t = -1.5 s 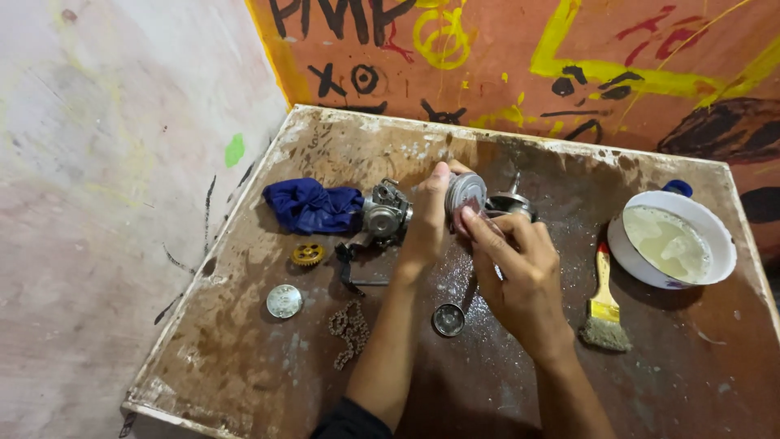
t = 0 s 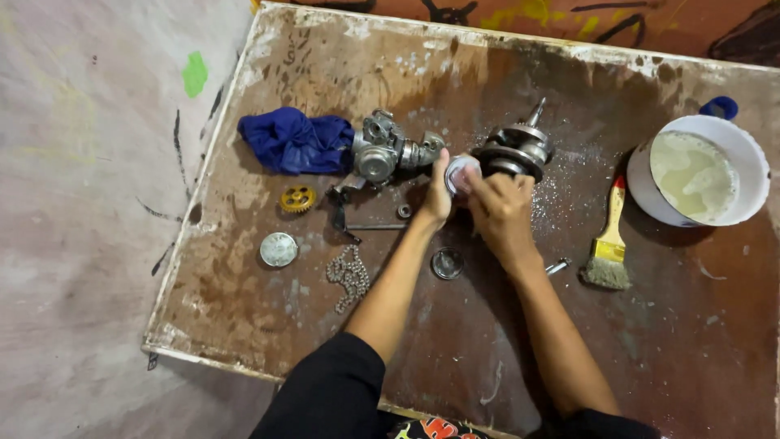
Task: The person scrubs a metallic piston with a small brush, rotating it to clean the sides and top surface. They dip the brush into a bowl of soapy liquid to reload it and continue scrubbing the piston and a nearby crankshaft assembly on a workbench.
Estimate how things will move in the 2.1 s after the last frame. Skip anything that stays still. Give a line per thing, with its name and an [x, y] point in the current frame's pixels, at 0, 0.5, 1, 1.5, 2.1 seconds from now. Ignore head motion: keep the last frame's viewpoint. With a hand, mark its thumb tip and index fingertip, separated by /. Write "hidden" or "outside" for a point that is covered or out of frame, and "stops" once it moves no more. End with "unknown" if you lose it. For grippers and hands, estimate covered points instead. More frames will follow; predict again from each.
small reddish scrubber: [463, 180] [476, 180] [458, 179] [480, 173] [459, 176]
right hand: [471, 194]/[467, 173] [482, 193]/[475, 176] [463, 195]/[464, 170] [481, 191]/[489, 171] [467, 192]/[475, 168]

